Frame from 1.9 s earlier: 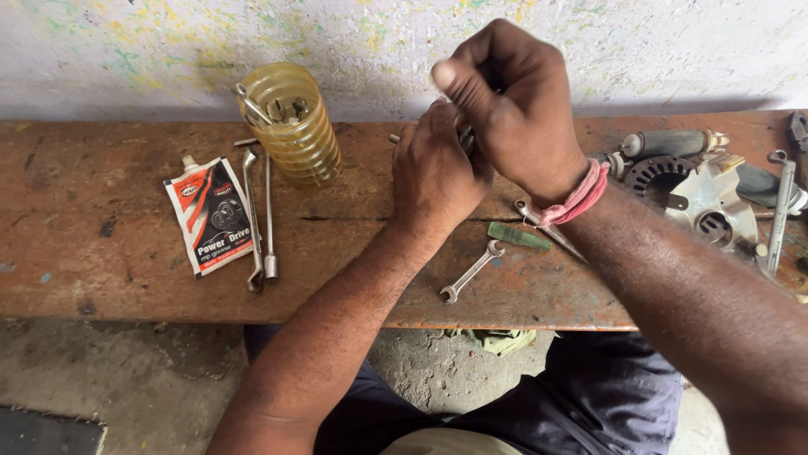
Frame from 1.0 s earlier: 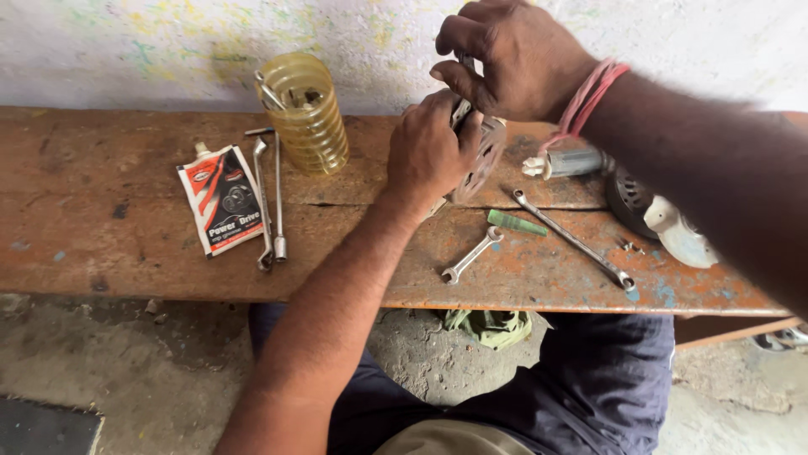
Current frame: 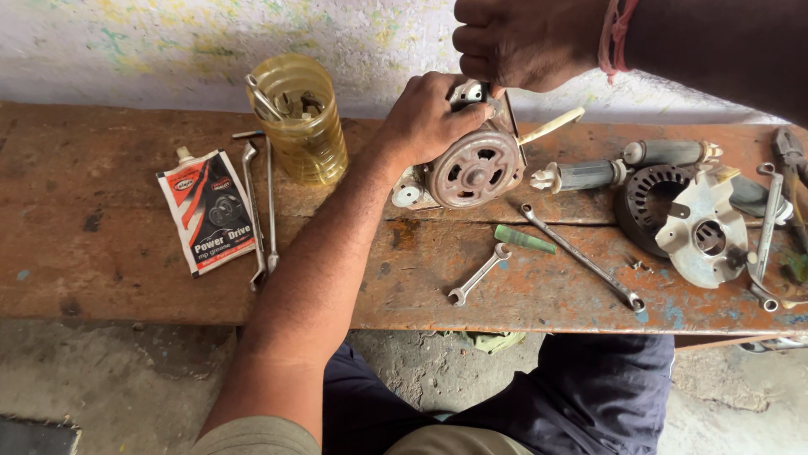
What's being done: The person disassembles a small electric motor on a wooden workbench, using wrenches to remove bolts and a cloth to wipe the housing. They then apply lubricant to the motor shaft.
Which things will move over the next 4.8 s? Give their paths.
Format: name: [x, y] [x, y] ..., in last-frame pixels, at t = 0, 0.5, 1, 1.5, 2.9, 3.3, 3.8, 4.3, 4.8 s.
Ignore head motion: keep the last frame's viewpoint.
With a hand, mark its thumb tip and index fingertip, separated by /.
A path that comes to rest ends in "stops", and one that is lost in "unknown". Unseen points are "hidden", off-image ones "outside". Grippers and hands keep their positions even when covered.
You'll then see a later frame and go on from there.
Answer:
small electric motor with triangular flange and cable: [465, 157] [468, 161] [467, 161] [467, 161] [441, 138] [436, 148] stops
dark open-end wrench: hidden hidden hidden hidden [552, 176] [520, 151] [506, 138] stops
left hand: [491, 110]/[483, 104] [494, 110]/[486, 101] [491, 109]/[483, 103] [490, 111]/[479, 108] [438, 52]/[438, 91] [430, 62]/[433, 76] [423, 65]/[427, 79] [426, 63]/[427, 75] [431, 61]/[432, 78]
right hand: [490, 91]/[498, 56] [492, 94]/[498, 59] [500, 83]/[501, 61] [512, 85]/[508, 62] [563, 167]/[568, 164] [534, 143]/[540, 142] [509, 122]/[519, 120] [512, 127]/[531, 126] [508, 140]/[541, 136]

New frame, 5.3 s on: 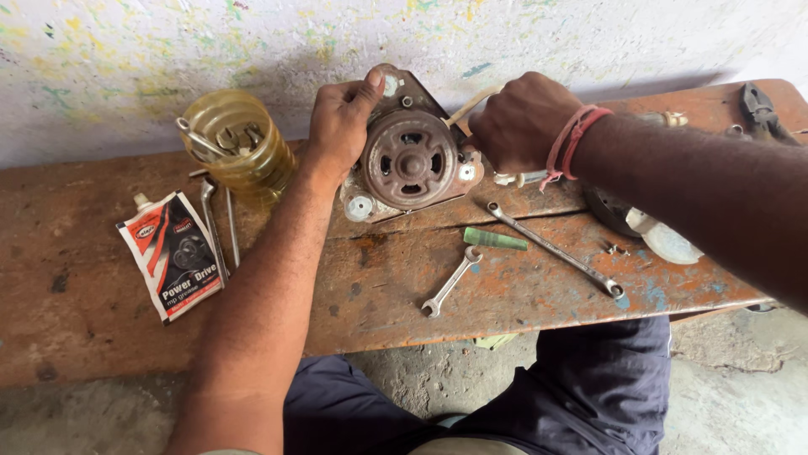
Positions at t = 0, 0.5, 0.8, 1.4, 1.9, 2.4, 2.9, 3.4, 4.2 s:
dark open-end wrench: [467, 144] [470, 150] [471, 152] [470, 153] [470, 148] [492, 121] [431, 230] [432, 211] [470, 204]
left hand: [377, 75]/[390, 109] [378, 86]/[385, 123] [381, 87]/[383, 128] [381, 86]/[382, 128] [389, 74]/[396, 106] [412, 135]/[406, 104] [411, 121]/[403, 108] [415, 141]/[402, 103] [404, 138]/[404, 113]
right hand: [468, 141]/[506, 131] [469, 153]/[512, 144] [469, 155]/[511, 150] [470, 157]/[508, 153] [470, 147]/[506, 147] [490, 113]/[509, 120] [441, 250]/[437, 227] [458, 232]/[445, 210] [492, 208]/[485, 201]

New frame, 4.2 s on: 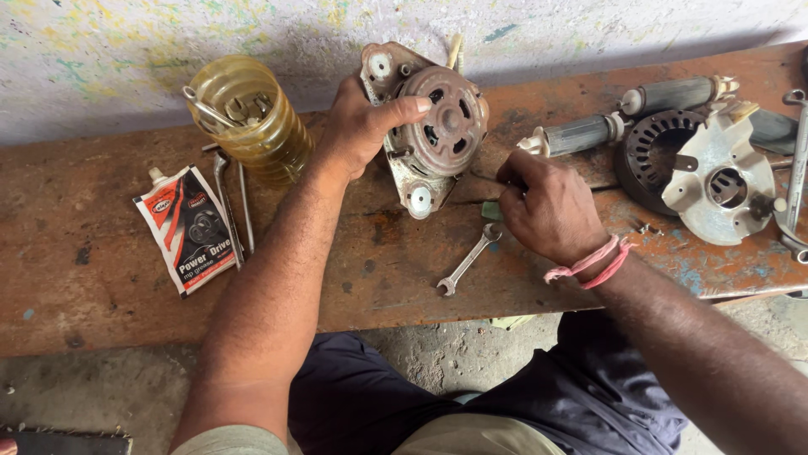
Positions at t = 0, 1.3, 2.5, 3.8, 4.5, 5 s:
dark open-end wrench: [490, 181] [477, 165] [464, 168] [465, 172] stops
left hand: [421, 110]/[422, 83] [428, 87]/[415, 70] [426, 73]/[404, 71] [443, 94]/[426, 73] stops
right hand: [513, 185]/[506, 178] [478, 172]/[484, 173] [467, 186]/[479, 178] [471, 182]/[479, 177] [470, 184]/[487, 171] [473, 183]/[481, 177]

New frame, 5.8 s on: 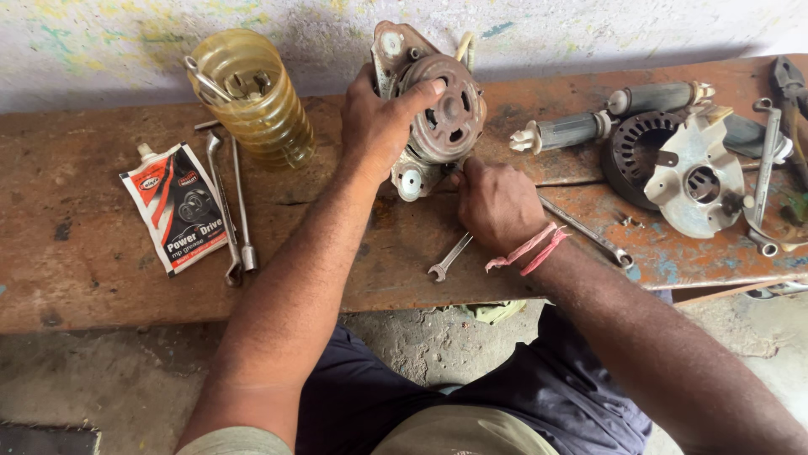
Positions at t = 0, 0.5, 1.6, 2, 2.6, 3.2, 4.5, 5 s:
small electric motor with triangular flange and cable: [433, 109] [434, 104] [433, 100] [430, 102] [409, 128] [407, 126] [428, 106] [427, 106]
dark open-end wrench: [457, 169] [456, 168] [453, 163] [463, 177] [480, 203] [471, 205] [460, 162] [454, 165]
left hand: [436, 91]/[412, 68] [432, 81]/[406, 68] [430, 76]/[392, 64] [435, 80]/[391, 65] [417, 104]/[395, 78] [422, 113]/[411, 97] [430, 95]/[403, 75] [429, 97]/[398, 84]
right hand: [455, 177]/[470, 182] [460, 174]/[474, 183] [456, 175]/[467, 180] [475, 176]/[482, 169] [486, 208]/[493, 212] [476, 210]/[484, 213] [466, 172]/[467, 164] [458, 178]/[470, 176]

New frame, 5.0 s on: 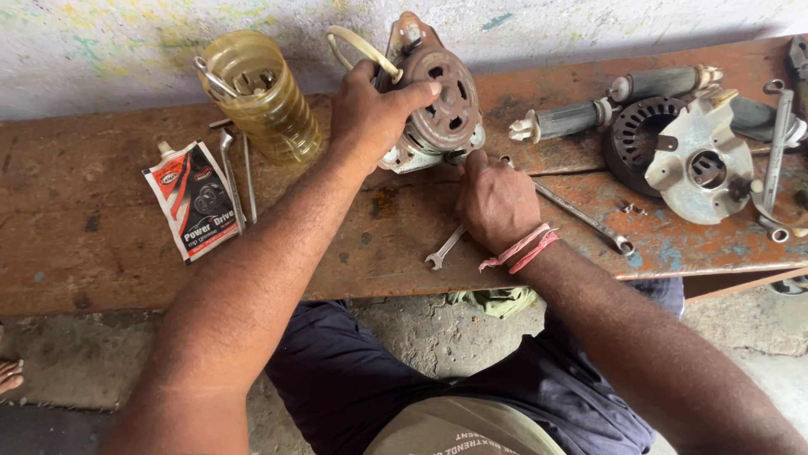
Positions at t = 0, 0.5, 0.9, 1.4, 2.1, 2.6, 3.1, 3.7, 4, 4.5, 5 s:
small electric motor with triangular flange and cable: [432, 101] [432, 101] [431, 95] [429, 96] [434, 111] [428, 140] [430, 146] [428, 146] [427, 147] [425, 146] [418, 146]
dark open-end wrench: [461, 159] [455, 161] [452, 151] [489, 166] hidden hidden hidden hidden hidden hidden hidden
left hand: [433, 91]/[404, 80] [431, 90]/[405, 77] [427, 83]/[405, 70] [428, 91]/[405, 75] [441, 112]/[392, 95] [372, 166]/[371, 144] [372, 180]/[369, 166] [381, 177]/[383, 156] [365, 178]/[368, 170] [381, 169]/[387, 149] [389, 192]/[383, 180]
right hand: [464, 172]/[476, 170] [462, 182]/[466, 174] [459, 173]/[465, 174] [495, 181]/[493, 172] [463, 170]/[489, 95] [432, 204]/[451, 75] [453, 197]/[458, 89] [447, 197]/[456, 88] [446, 199]/[456, 90] [440, 198]/[456, 91] [415, 204]/[452, 94]

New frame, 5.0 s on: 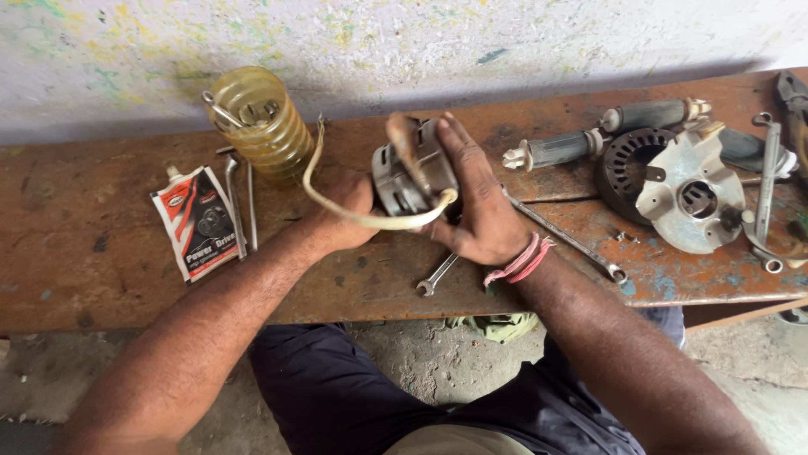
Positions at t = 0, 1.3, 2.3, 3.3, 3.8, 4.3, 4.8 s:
small electric motor with triangular flange and cable: [417, 171] [419, 172] [430, 181] [427, 174] [435, 180] stops
left hand: [389, 214]/[384, 203] [417, 133]/[425, 115] [442, 173]/[452, 132] [413, 144]/[405, 73] [427, 224]/[414, 83] stops
right hand: [413, 228]/[448, 123] [458, 168]/[478, 131] [427, 215]/[467, 124] [427, 212]/[457, 126] [426, 162]/[422, 145] [430, 157]/[429, 150] [427, 163]/[430, 151]

